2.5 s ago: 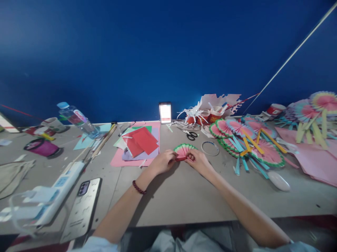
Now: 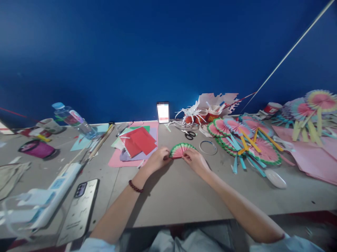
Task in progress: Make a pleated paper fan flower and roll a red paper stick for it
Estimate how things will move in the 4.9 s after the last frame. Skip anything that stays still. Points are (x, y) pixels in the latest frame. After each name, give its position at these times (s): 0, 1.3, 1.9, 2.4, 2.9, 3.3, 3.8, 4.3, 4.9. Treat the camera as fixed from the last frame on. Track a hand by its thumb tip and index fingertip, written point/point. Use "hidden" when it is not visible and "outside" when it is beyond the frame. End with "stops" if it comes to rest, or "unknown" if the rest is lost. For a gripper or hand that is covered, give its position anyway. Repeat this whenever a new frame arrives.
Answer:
right hand: (184, 156)/(183, 158) (184, 155)/(183, 158) (180, 156)/(179, 156) (183, 154)/(182, 158) (184, 153)/(183, 156) (184, 152)/(184, 154) (185, 152)/(185, 156) (184, 153)/(183, 152) (184, 152)/(183, 155)

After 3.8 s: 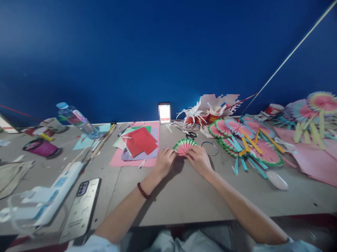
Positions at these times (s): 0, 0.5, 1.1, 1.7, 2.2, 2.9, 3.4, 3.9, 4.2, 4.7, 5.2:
right hand: (186, 153)/(186, 156) (185, 154)/(184, 152) (185, 152)/(184, 155) (184, 154)/(183, 156) (186, 153)/(185, 156) (186, 153)/(182, 152) (191, 153)/(187, 149) (188, 152)/(187, 153) (187, 154)/(184, 154) stops

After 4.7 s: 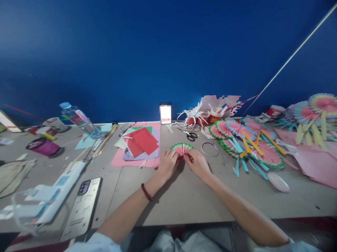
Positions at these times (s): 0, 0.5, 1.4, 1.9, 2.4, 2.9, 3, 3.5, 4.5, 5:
pink and green pleated paper fan with red handle: (182, 149) (182, 149) (182, 150) (181, 148) (181, 146) (181, 146) (181, 146) (177, 146) (174, 136) (174, 136)
red rectangular paper sheet: (147, 141) (147, 141) (147, 141) (147, 141) (147, 141) (147, 138) (147, 138) (148, 138) (175, 148) (175, 161)
left hand: (178, 158)/(179, 158) (179, 159)/(179, 158) (178, 156)/(179, 157) (179, 157)/(180, 156) (178, 157)/(179, 156) (158, 147)/(154, 139) (158, 148)/(157, 140) (152, 140)/(154, 140) (166, 143)/(169, 144) (160, 146)/(171, 155)
right hand: (187, 156)/(183, 156) (187, 156)/(183, 156) (185, 157)/(181, 157) (186, 159)/(183, 155) (192, 156)/(185, 149) (191, 156)/(186, 148) (191, 156)/(186, 148) (186, 157)/(181, 150) (182, 149)/(182, 149) (187, 154)/(183, 154)

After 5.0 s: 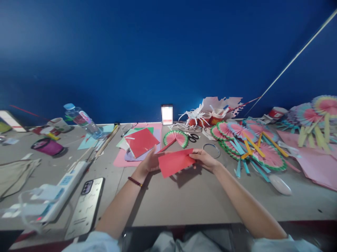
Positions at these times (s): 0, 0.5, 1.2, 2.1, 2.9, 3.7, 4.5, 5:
red rectangular paper sheet: (176, 162) (174, 171) (178, 167) (174, 167) (176, 169) (175, 171) stops
left hand: (162, 148)/(172, 156) (178, 161)/(185, 162) (184, 161)/(186, 160) (183, 156)/(182, 158) (184, 158)/(185, 160) (184, 157)/(183, 158) (184, 158)/(183, 161) (184, 158)/(183, 161)

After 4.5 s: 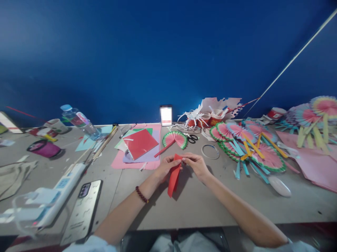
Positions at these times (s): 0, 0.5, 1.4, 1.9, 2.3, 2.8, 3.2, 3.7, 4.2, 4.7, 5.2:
red rectangular paper sheet: (174, 175) (174, 175) (174, 176) (176, 171) (176, 170) (176, 176) (181, 172) (180, 172) (178, 170) (181, 170) (180, 170)
left hand: (183, 160)/(182, 163) (183, 160)/(182, 163) (183, 160)/(182, 163) (181, 156)/(183, 160) (180, 155)/(182, 161) (183, 158)/(184, 166) (187, 164)/(187, 168) (185, 162)/(186, 170) (184, 159)/(186, 166) stops
right hand: (182, 159)/(180, 158) (182, 159)/(181, 157) (182, 156)/(184, 160) (185, 153)/(187, 156) (185, 153)/(187, 156) (182, 156)/(181, 159) (185, 154)/(188, 159) (185, 153)/(187, 159) (181, 156)/(182, 162) (184, 154)/(188, 160) (184, 154)/(188, 160)

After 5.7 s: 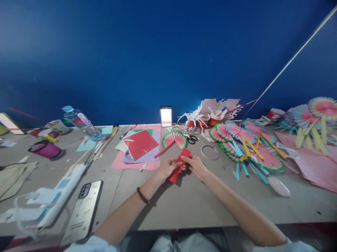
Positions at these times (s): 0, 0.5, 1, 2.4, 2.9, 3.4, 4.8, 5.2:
red rectangular paper sheet: (180, 166) (181, 167) (184, 165) (187, 159) (190, 157) (191, 156) (181, 153) (181, 154)
left hand: (185, 163)/(185, 165) (186, 165)/(186, 167) (184, 160)/(187, 169) (183, 159)/(185, 169) (184, 159)/(185, 168) (184, 160)/(187, 159) (174, 153)/(176, 151) (171, 155)/(175, 151)

